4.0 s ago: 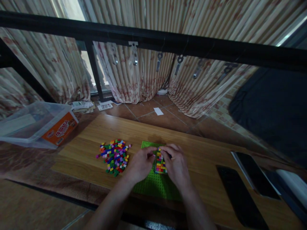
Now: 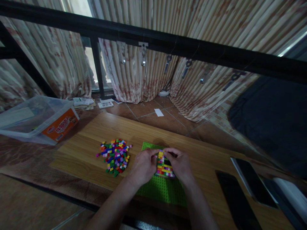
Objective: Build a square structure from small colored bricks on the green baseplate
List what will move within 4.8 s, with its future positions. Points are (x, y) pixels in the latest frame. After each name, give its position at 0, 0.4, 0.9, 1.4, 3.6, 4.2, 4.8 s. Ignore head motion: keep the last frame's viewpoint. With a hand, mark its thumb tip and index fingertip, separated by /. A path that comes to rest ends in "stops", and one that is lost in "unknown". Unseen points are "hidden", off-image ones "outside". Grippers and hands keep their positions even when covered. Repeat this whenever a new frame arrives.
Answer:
left hand: (156, 157)/(164, 153) (155, 155)/(161, 150) (161, 154)/(163, 146) (148, 147)/(151, 142) unknown
right hand: (164, 152)/(162, 152) (165, 152)/(163, 150) (164, 154)/(161, 152) (168, 155)/(166, 155) (164, 151)/(162, 152) (177, 149)/(172, 149) (169, 151)/(164, 149)

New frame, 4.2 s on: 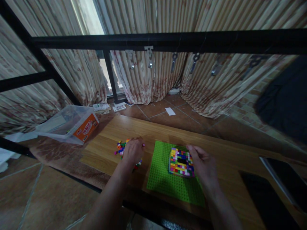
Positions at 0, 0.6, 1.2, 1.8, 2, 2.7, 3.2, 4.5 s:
small pinkish-purple brick: hidden (171, 148) (178, 150) (178, 150) (178, 150) (177, 150) hidden hidden
left hand: (143, 146)/(145, 148) (170, 149)/(172, 149) (177, 154)/(182, 151) (169, 154)/(172, 150) (169, 154)/(173, 150) (169, 155)/(174, 152) unknown
right hand: (190, 146)/(185, 147) (181, 148)/(177, 147) (178, 152)/(175, 150) (180, 149)/(177, 148) (180, 150)/(177, 148) (179, 150)/(176, 150) (189, 149)/(188, 146) (174, 155)/(172, 153)

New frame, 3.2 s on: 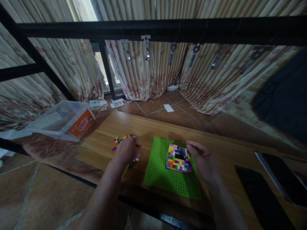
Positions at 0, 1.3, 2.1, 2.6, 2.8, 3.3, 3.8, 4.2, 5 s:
right hand: (187, 145)/(185, 142) (171, 151)/(169, 149) (181, 147)/(180, 146) (176, 147)/(176, 147) (176, 146)/(176, 145) (175, 147)/(175, 146) (177, 147)/(177, 145) (187, 144)/(185, 143) (177, 149)/(172, 145)

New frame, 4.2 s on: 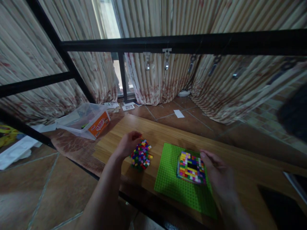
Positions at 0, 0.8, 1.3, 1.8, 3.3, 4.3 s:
small yellow brick: hidden (186, 155) (173, 149) (177, 154) (178, 154) (184, 155)
left hand: (143, 140)/(143, 138) (187, 156)/(186, 152) (176, 150)/(176, 148) (176, 154)/(179, 153) (178, 155)/(181, 152) (185, 156)/(185, 153)
right hand: (201, 153)/(198, 152) (191, 157)/(186, 153) (199, 156)/(195, 151) (194, 155)/(190, 153) (193, 157)/(190, 153) (182, 159)/(182, 154)

